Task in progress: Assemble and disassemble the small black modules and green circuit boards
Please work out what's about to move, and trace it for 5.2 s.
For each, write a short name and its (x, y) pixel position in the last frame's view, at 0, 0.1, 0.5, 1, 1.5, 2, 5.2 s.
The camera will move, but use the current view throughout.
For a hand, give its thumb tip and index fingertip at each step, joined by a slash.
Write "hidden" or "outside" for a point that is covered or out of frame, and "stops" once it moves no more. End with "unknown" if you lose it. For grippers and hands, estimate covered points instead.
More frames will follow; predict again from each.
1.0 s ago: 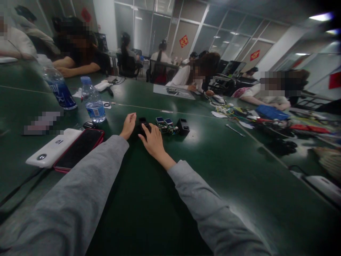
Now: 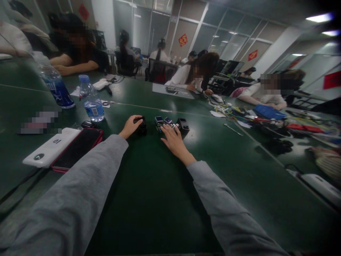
green circuit board with screen: (160, 124) (160, 123) (153, 126) stops
green circuit board with screen: (169, 123) (169, 123) (169, 123) (171, 132) (219, 152) (288, 181) hidden
black module casing: (183, 126) (183, 126) (183, 126) (183, 126) (183, 126) (183, 126) (227, 154)
right hand: (164, 138)/(161, 127) (163, 138)/(160, 127) (159, 139)/(159, 127) (173, 146)/(171, 139) unknown

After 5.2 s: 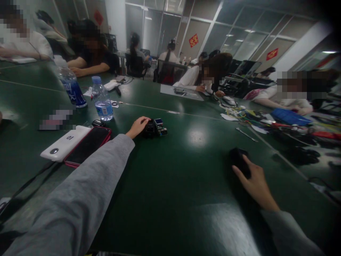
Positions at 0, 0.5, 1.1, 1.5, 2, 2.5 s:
green circuit board with screen: (160, 127) (160, 127) (163, 134) (164, 150) (262, 179) (318, 196)
black module casing: (239, 161) (174, 130) stops
right hand: (236, 169)/(244, 157) (194, 165)/(192, 152) (163, 145)/(162, 140) (165, 159)/(162, 143) (259, 185)/(263, 169) (252, 175)/(262, 161)

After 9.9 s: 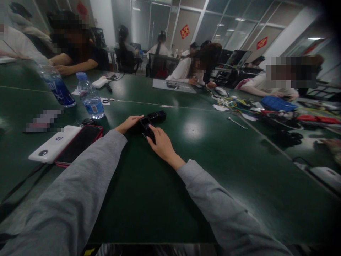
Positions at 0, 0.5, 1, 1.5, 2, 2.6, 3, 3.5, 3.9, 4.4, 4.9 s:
right hand: (149, 138)/(150, 126) (148, 139)/(148, 128) (147, 140)/(149, 128) (146, 139)/(147, 130) (151, 133)/(152, 126) (151, 133)/(150, 133) stops

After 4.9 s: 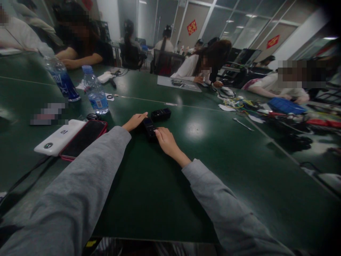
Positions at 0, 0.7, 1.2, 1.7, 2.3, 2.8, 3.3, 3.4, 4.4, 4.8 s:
black module casing: (161, 114) (161, 114) (161, 114) (161, 114) (161, 114) (161, 115) (162, 114) (162, 115) (166, 120) (166, 121)
right hand: (156, 131)/(154, 132) (156, 131)/(154, 132) (150, 138)/(152, 125) (149, 140)/(152, 129) (157, 131)/(158, 119) (163, 124)/(163, 114) (159, 127)/(156, 117) (159, 127)/(157, 116) (162, 122)/(160, 123) (163, 122)/(164, 119)

